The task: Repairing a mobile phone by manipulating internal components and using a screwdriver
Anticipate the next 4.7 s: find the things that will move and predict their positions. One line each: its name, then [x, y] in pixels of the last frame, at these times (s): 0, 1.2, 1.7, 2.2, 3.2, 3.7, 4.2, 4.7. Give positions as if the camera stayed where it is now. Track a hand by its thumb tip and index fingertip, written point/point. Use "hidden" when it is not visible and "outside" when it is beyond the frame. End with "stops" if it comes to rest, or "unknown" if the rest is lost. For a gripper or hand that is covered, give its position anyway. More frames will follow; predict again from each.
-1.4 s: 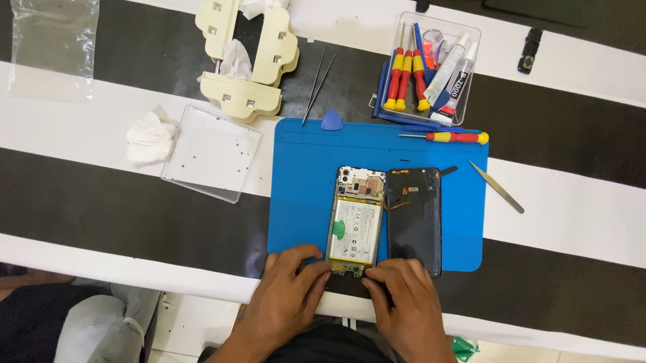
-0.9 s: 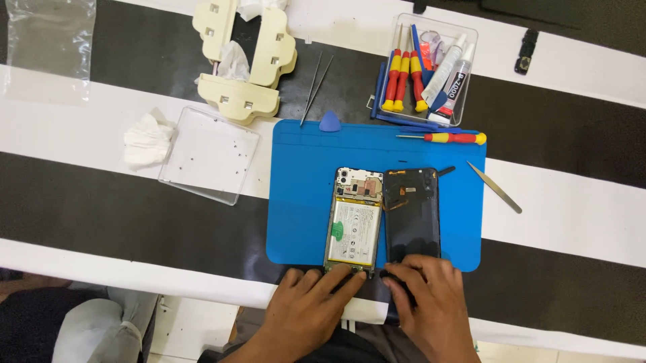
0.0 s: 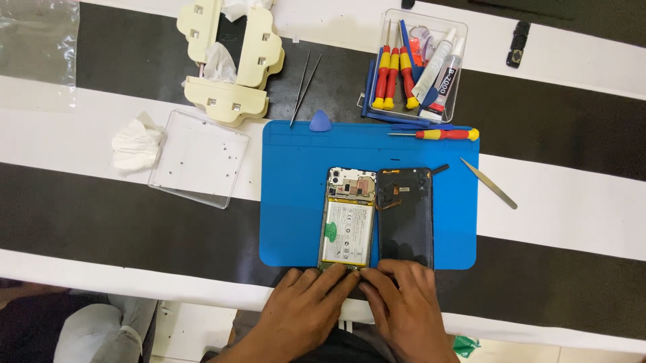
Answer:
flat metal tweezers: [491, 185] [491, 185] [491, 185] [491, 185] [491, 208] [406, 307] [422, 277] [409, 275]
left hand: [340, 295]/[357, 273] [329, 286]/[335, 269] [315, 290]/[336, 270] [347, 281]/[329, 283] [345, 280]/[333, 274] [358, 288]/[362, 281] [342, 276]/[355, 251] [343, 267]/[357, 238]
right hand: [365, 290]/[365, 268] [360, 288]/[359, 269] [385, 289]/[390, 262] [429, 245]/[442, 227] [499, 221]/[507, 219] [403, 317]/[407, 313] [407, 272]/[400, 277] [395, 270]/[389, 273]

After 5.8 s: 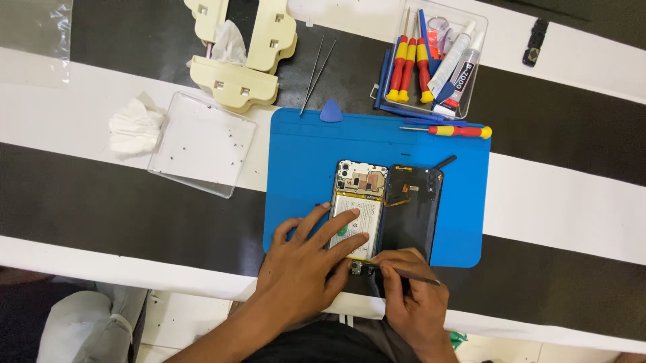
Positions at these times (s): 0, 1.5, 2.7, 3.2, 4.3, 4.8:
flat metal tweezers: [406, 273] [385, 279] [530, 249] [536, 202] stops
black loudspeaker module: [535, 42] [535, 42] [535, 42] [535, 42] [351, 271] [346, 271]
left hand: [347, 257]/[365, 238] [329, 263]/[358, 234] [330, 265]/[358, 235] [330, 251]/[349, 224] [334, 285]/[339, 258] [328, 273]/[334, 257]
right hand: [385, 265]/[381, 265] [366, 273]/[365, 266] [509, 239]/[481, 247] [557, 111]/[565, 121] [376, 274]/[370, 266] [363, 288]/[363, 262]

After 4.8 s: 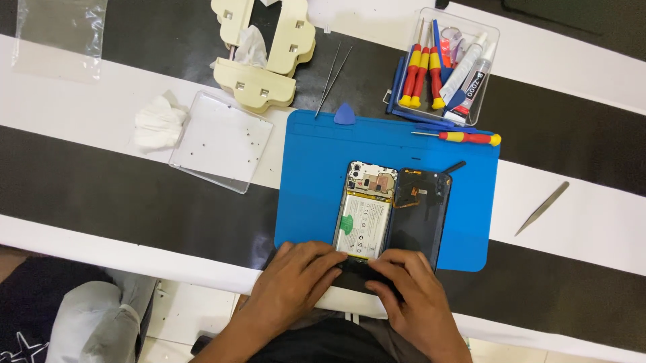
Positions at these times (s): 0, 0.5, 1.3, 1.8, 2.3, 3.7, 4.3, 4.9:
black loudspeaker module: [354, 267] [352, 264] [352, 266] [350, 266] [351, 267] [365, 265] [369, 263] [475, 262]
left hand: [337, 269]/[343, 253] [332, 270]/[337, 250] [331, 272]/[335, 253] [332, 271]/[334, 250] [336, 273]/[338, 238] [359, 275]/[362, 248] [355, 268]/[359, 255] [354, 272]/[363, 256]
right hand: [370, 285]/[371, 260] [374, 278]/[371, 258] [377, 279]/[371, 260] [370, 280]/[368, 254] [371, 276]/[368, 257] [378, 273]/[368, 256] [377, 270]/[370, 256] [484, 279]/[476, 274]

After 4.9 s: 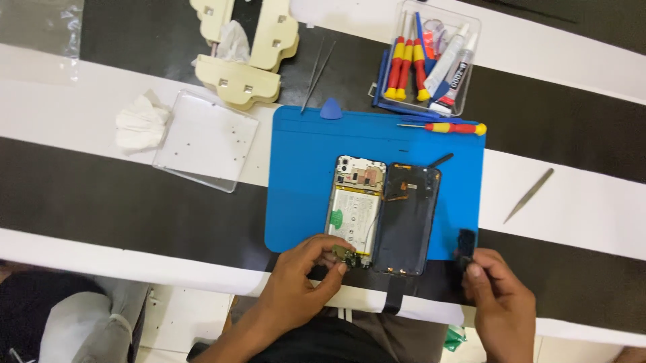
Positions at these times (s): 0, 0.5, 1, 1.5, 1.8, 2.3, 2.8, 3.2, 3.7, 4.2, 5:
black loudspeaker module: [464, 250] [460, 255] [480, 248] [475, 249] [472, 243] stops
left hand: [344, 265]/[353, 249] [339, 266]/[345, 245] [333, 267]/[338, 243] [331, 272]/[330, 248] [329, 269]/[330, 242] [326, 265]/[325, 245] [322, 268]/[321, 251] [323, 262]/[319, 250] [325, 267]/[322, 251] [324, 264]/[321, 259] [327, 264]/[335, 252]
right hand: [474, 267]/[465, 263] [470, 267]/[467, 257] [491, 263]/[489, 250] [488, 265]/[487, 252] [457, 263]/[465, 250] [355, 273]/[359, 254] [358, 276]/[361, 260] [351, 274]/[353, 252] [352, 274]/[358, 259] [351, 268]/[357, 260] [354, 264]/[355, 255]

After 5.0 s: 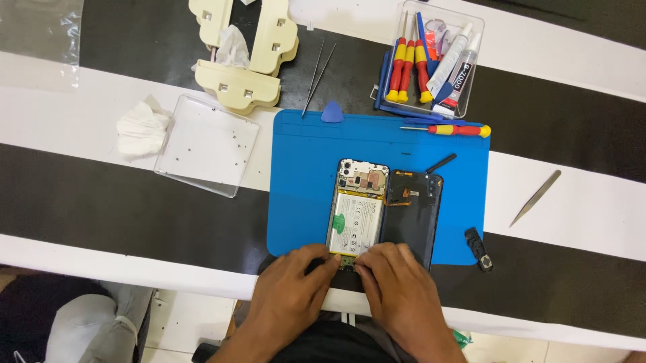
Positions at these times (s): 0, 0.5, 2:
right hand: [358, 269]/[359, 261] [368, 277]/[369, 264] [482, 268]/[495, 252]

